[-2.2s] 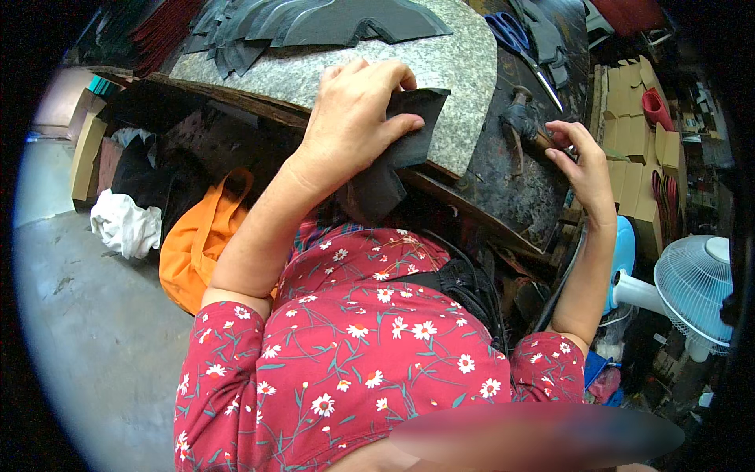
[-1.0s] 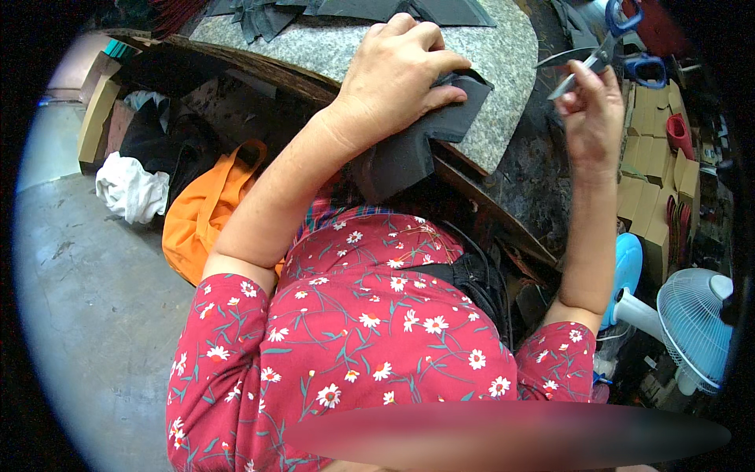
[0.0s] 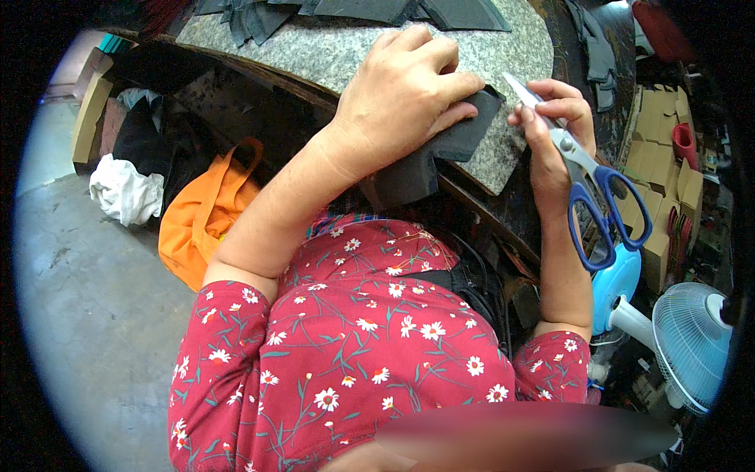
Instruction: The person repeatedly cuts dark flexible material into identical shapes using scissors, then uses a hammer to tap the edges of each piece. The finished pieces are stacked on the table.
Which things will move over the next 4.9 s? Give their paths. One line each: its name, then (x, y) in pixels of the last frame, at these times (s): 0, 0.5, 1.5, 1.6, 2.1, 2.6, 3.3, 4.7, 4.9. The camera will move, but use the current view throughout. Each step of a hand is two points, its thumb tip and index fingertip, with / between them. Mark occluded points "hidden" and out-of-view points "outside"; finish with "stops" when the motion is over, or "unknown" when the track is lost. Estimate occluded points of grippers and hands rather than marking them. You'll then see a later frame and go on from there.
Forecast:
blue-handled scissors: (574, 159) (557, 174) (547, 177) (549, 170) (545, 164) (533, 171) (543, 163) hidden (533, 164)
left hand: (467, 109)/(474, 86) (466, 113)/(466, 91) (457, 111)/(452, 92) (458, 109)/(455, 90) (451, 108)/(448, 90) (449, 107)/(450, 91) (447, 106)/(437, 93) (439, 102)/(431, 82) (431, 98)/(423, 77)
right hand: (526, 109)/(540, 105) (514, 130)/(526, 126) (501, 127)/(511, 121) (501, 123)/(513, 119) (498, 120)/(507, 115) stops

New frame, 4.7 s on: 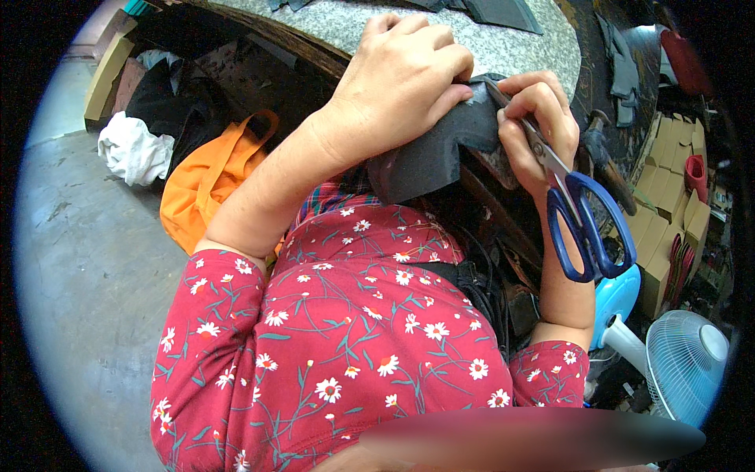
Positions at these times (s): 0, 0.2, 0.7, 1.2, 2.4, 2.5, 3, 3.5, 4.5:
dark gray cut leather piece: (444, 142) (446, 142) (449, 137) (449, 143) (512, 141) (514, 144) (507, 139) (500, 145) (501, 137)
blue-handled scissors: hidden (553, 162) (552, 161) (548, 163) (613, 89) stops
left hand: (465, 91)/(460, 70) (458, 86)/(453, 64) (459, 81)/(453, 72) (460, 85)/(463, 71) (496, 86)/(505, 63) (501, 101)/(512, 64) (475, 71)/(484, 50) (483, 94)/(479, 80) (495, 81)/(486, 72)

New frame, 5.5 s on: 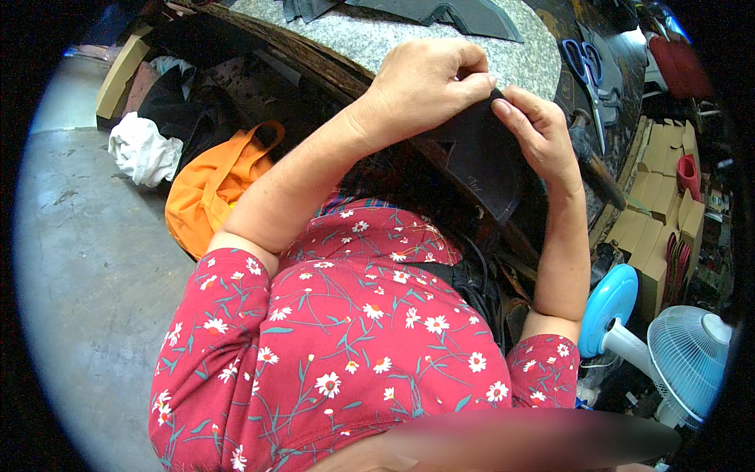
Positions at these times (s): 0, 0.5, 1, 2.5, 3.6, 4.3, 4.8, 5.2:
dark gray cut leather piece: (484, 147) (552, 119) (526, 43) (435, 85) (483, 94) (493, 111) (519, 127) (530, 129)
claw hammer: (592, 165) (588, 158) (586, 155) (602, 108) (589, 155) hidden hidden hidden
left hand: (484, 79)/(471, 75) (500, 89)/(490, 50) (477, 51)/(486, 40) (456, 117)/(459, 106) (453, 96)/(469, 83) (478, 18)/(516, 47) (491, 103)/(492, 89) (484, 91)/(493, 74)
right hand: (490, 108)/(489, 105) (585, 96)/(572, 92) (590, 170)/(600, 156) (598, 129)/(606, 106) (583, 169)/(594, 150) (566, 96)/(571, 78) (619, 111)/(542, 83) (533, 106)/(522, 100)

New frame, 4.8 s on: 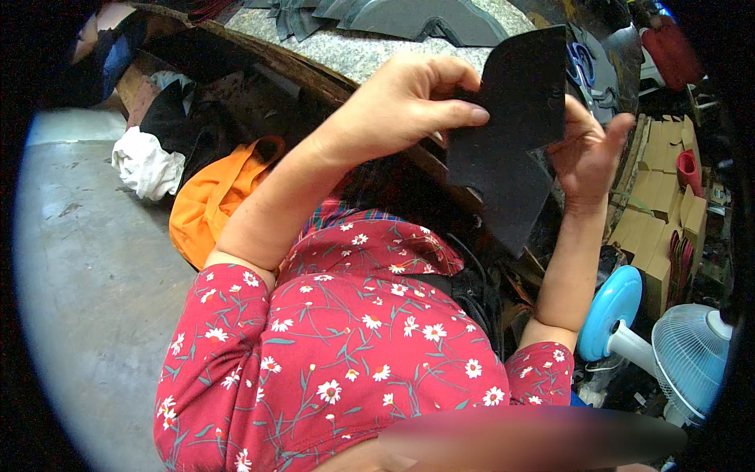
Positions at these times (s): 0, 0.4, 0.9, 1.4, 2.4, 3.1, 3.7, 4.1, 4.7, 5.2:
dark gray cut leather piece: (510, 136) (522, 137) (517, 140) (502, 153) (471, 135) (466, 136) (463, 144) (518, 96) (523, 134) (528, 149)
blue-handled scissors: (583, 73) (583, 73) (583, 73) (583, 73) (583, 73) (583, 73) (583, 73) (583, 73) (583, 73) (593, 93)
left hand: (480, 114)/(481, 98) (474, 101)/(483, 84) (471, 114)/(476, 103) (466, 111)/(471, 103) (470, 98)/(464, 90) (470, 102)/(465, 91) (479, 105)/(477, 97) (519, 133)/(528, 102) (466, 114)/(466, 95) (480, 128)/(494, 119)
right hand: (612, 114)/(533, 90) (524, 114)/(514, 107) (516, 121)/(508, 116) (516, 126)/(506, 115) (516, 122)/(509, 103) (506, 122)/(498, 106) (508, 115)/(499, 99) (535, 142)/(530, 109) (604, 169)/(603, 161) (590, 116)/(596, 116)

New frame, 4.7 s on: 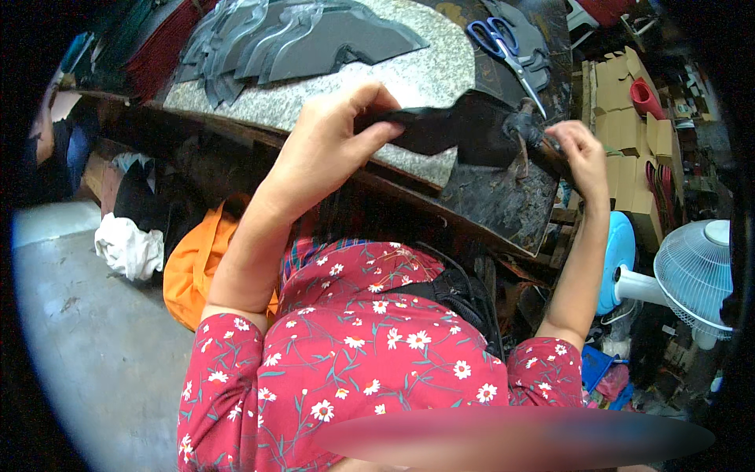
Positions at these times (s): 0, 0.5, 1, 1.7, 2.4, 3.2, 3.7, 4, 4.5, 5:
dark gray cut leather piece: (454, 127) (460, 140) (445, 145) (427, 148) (421, 151) (412, 147) (410, 149) (414, 150) (403, 145) (399, 145)
blue-handled scissors: (510, 59) (521, 59) (568, 86) (491, 153) (465, 161) (447, 175) (447, 169) (454, 159) (445, 169) (440, 167)
left hand: (395, 127)/(391, 109) (410, 136)/(420, 124) (396, 132)/(398, 118) (400, 139)/(398, 121) (401, 140)/(397, 119) (400, 147)/(391, 127) (396, 143)/(384, 123) (395, 148)/(385, 134) (386, 139)/(380, 133) (383, 138)/(375, 133)
right hand: (554, 130)/(550, 122) (527, 84)/(533, 82) (530, 59)/(529, 60) (446, 133)/(454, 127) (435, 139)/(442, 136) (426, 146)/(434, 145) (424, 143)/(430, 138) (428, 139)/(435, 133) (424, 145)/(428, 138) (416, 146)/(424, 140)

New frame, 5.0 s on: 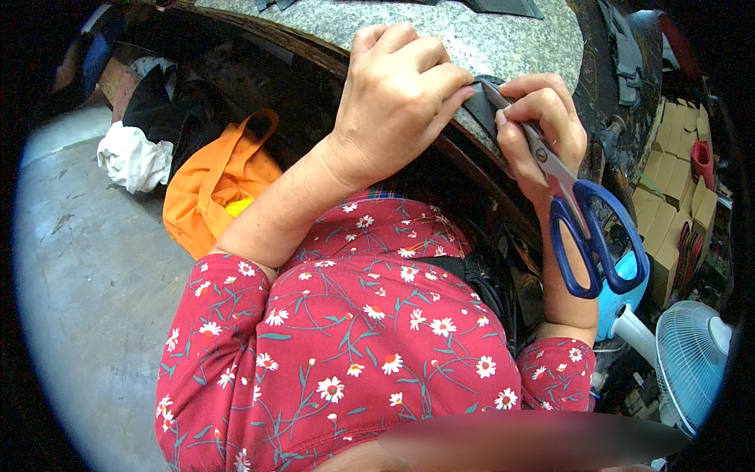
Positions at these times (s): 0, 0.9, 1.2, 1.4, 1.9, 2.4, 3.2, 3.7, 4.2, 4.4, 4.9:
dark gray cut leather piece: (481, 109) (525, 121) (533, 118) (550, 142) (488, 140) (479, 148) (482, 156) (505, 128) (499, 5) (504, 56) (495, 110)
blue-handled scissors: (553, 169) (634, 33) (610, 40) (615, 46) stops
claw hammer: (613, 165) (613, 165) (613, 165) (613, 165) (613, 165) (613, 165) (613, 165) (613, 165) (611, 146) (610, 141) (633, 138)
left hand: (465, 93)/(458, 85) (446, 78)/(445, 71) (463, 62)/(464, 55) (497, 58)/(500, 52) (499, 58)/(504, 47) (513, 67)/(510, 57) (518, 65)/(512, 49) (522, 63)/(517, 26) (470, 10)/outside (496, 107)/(522, 89) (488, 128)/(479, 97)
right hand: (501, 117)/(513, 114) (620, 41)/(627, 44) (619, 58)/(633, 58) (590, 52)/(557, 43) (518, 87)/(503, 77) (517, 87)/(503, 74) (510, 84)/(501, 73) (570, 70)/(553, 74) (595, 114)/(596, 89) (606, 145)/(620, 129) (626, 160)/(625, 142)

